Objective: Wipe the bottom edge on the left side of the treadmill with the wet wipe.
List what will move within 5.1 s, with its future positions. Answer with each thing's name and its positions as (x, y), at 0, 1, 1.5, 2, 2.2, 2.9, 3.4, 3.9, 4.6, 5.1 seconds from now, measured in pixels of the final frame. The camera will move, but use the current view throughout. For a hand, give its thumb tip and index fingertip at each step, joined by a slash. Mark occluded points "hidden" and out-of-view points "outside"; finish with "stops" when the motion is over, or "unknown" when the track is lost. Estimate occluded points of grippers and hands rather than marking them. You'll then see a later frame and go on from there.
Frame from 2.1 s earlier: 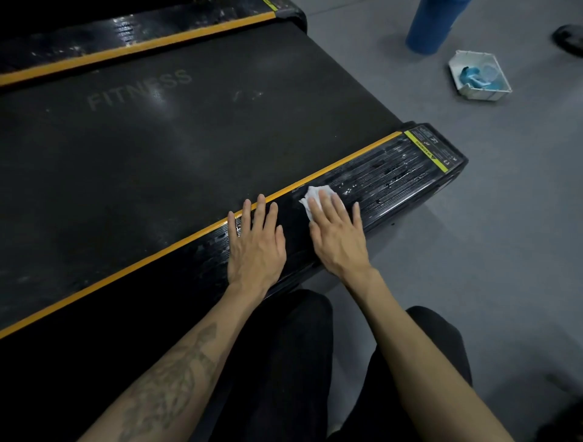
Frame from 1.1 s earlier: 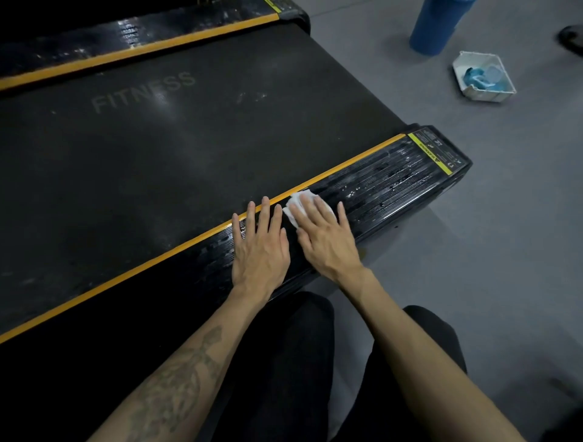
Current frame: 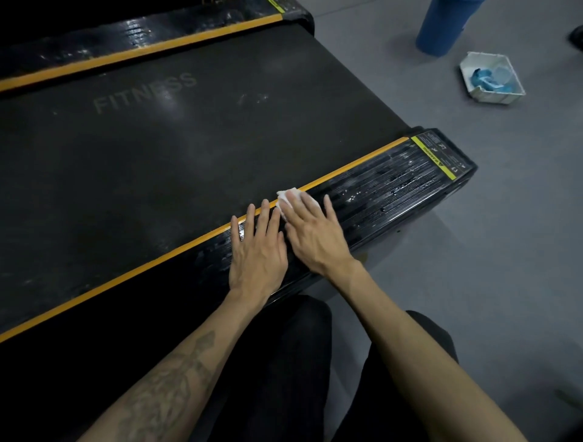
white wet wipe: (295, 202) (322, 186) (316, 198) (333, 192) (321, 202) (320, 208) (331, 199) (340, 209) (347, 210) (338, 214)
left hand: (279, 233)/(272, 209) (282, 234)/(274, 208) (297, 220)/(289, 195) (297, 219)/(288, 195) (298, 216)/(289, 195) (299, 216)/(288, 194) (298, 216)/(288, 195) (302, 217)/(290, 194) (304, 220)/(293, 196) (307, 219)/(300, 195)
right hand: (289, 224)/(284, 202) (312, 201)/(314, 176) (310, 221)/(304, 196) (332, 212)/(328, 187) (319, 226)/(311, 200) (316, 231)/(310, 206) (331, 218)/(326, 193) (331, 232)/(332, 205) (338, 234)/(339, 208) (333, 237)/(332, 210)

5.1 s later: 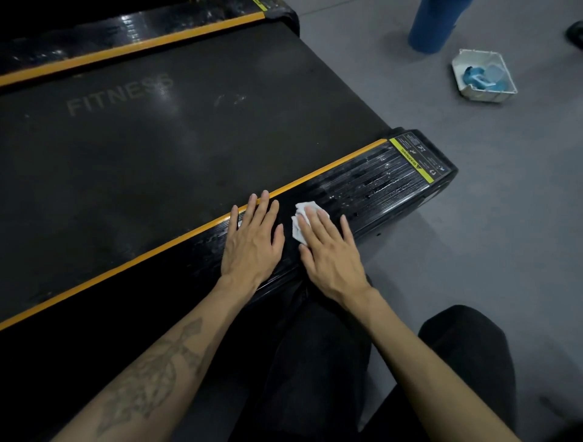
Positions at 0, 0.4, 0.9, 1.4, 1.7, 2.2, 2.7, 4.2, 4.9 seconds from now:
white wet wipe: (309, 220) (314, 219) (327, 218) (318, 238) (331, 234) (320, 239) (348, 222) (353, 215) (355, 208)
left hand: (277, 225)/(271, 200) (283, 227)/(270, 200) (284, 228)/(271, 201) (284, 227)/(271, 202) (286, 229)/(275, 203) (287, 228)/(276, 203) (303, 219)/(289, 193) (306, 213)/(290, 191) (307, 213)/(291, 190)
right hand: (303, 244)/(304, 215) (311, 241)/(310, 213) (324, 240)/(327, 212) (307, 265)/(311, 231) (317, 259)/(323, 226) (315, 262)/(317, 229) (344, 244)/(350, 214) (334, 247)/(341, 211) (340, 231)/(339, 203)

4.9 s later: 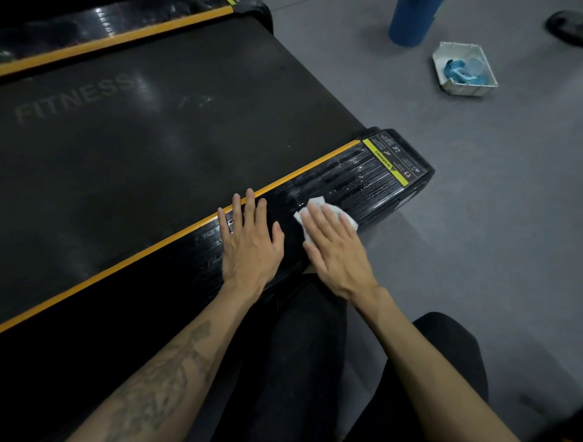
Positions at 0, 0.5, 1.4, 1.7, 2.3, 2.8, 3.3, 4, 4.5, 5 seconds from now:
white wet wipe: (324, 216) (339, 210) (309, 217) (324, 213) (314, 207) (319, 207) (308, 202) (309, 202) (309, 203) (300, 195)
right hand: (309, 240)/(308, 210) (317, 229)/(323, 203) (289, 241)/(286, 214) (300, 234)/(303, 206) (297, 229)/(295, 202) (297, 227)/(296, 202) (288, 224)/(283, 201) (287, 224)/(286, 200) (295, 230)/(291, 203) (283, 219)/(278, 196)

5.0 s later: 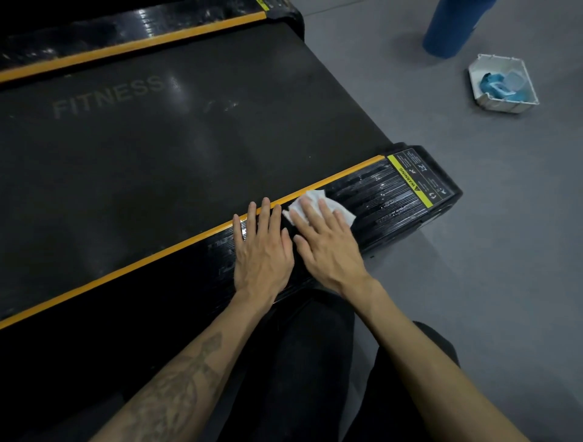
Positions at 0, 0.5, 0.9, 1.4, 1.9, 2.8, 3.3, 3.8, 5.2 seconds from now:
white wet wipe: (318, 210) (313, 197) (319, 192) (341, 186) (327, 197) (351, 193) (343, 204) (356, 202) (360, 208)
left hand: (282, 229)/(273, 207) (283, 228)/(275, 206) (282, 227)/(274, 205) (285, 229)/(277, 204) (291, 219)/(288, 202) (304, 223)/(296, 197) (305, 222)/(297, 197) (309, 224)/(299, 197) (312, 224)/(304, 195)
right hand: (299, 234)/(295, 208) (300, 220)/(295, 195) (306, 208)/(299, 186) (321, 206)/(322, 181) (311, 223)/(306, 197) (338, 213)/(335, 187) (326, 229)/(323, 201) (343, 222)/(340, 195) (348, 229)/(347, 201)

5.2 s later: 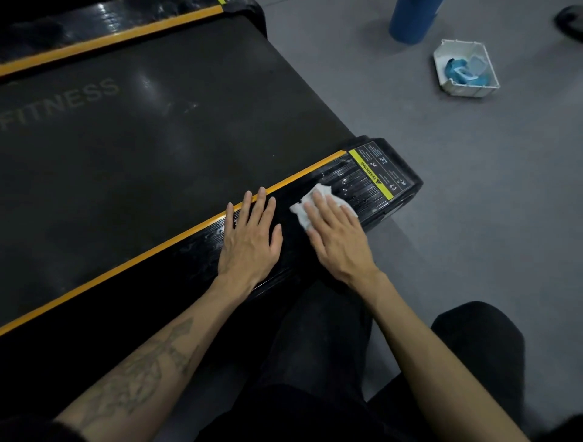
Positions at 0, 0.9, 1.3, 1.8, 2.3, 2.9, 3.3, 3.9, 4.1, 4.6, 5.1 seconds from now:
white wet wipe: (322, 206) (335, 217) (326, 223) (324, 231) (337, 222) (336, 225) (353, 214) (343, 219) (355, 206) (341, 212) (349, 200)
left hand: (276, 225)/(267, 197) (278, 226)/(272, 200) (281, 226)/(271, 199) (287, 227)/(281, 199) (288, 227)/(280, 201) (296, 224)/(291, 197) (301, 219)/(290, 200) (303, 217)/(292, 192) stops
right hand: (311, 228)/(310, 200) (312, 238)/(320, 209) (306, 248)/(311, 216) (314, 255)/(310, 223) (327, 247)/(334, 215) (332, 252)/(333, 219) (344, 238)/(348, 208) (330, 251)/(337, 216) (343, 228)/(349, 198) (327, 241)/(333, 208) (342, 223)/(345, 195)

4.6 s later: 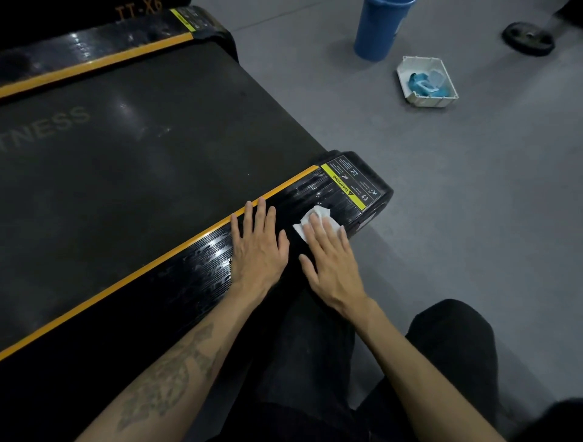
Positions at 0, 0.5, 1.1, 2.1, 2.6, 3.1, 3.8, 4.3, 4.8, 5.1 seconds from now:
white wet wipe: (316, 224) (323, 212) (313, 219) (305, 207) (304, 205) (316, 194) (311, 191) (302, 195) (295, 199) (292, 192)
right hand: (304, 253)/(309, 221) (317, 235)/(319, 207) (304, 247)/(303, 217) (294, 232)/(296, 205) (301, 229)/(297, 203) (307, 215)/(312, 190) (304, 209)/(305, 189) (289, 219)/(295, 191) (293, 222)/(289, 199) (285, 217)/(283, 193)

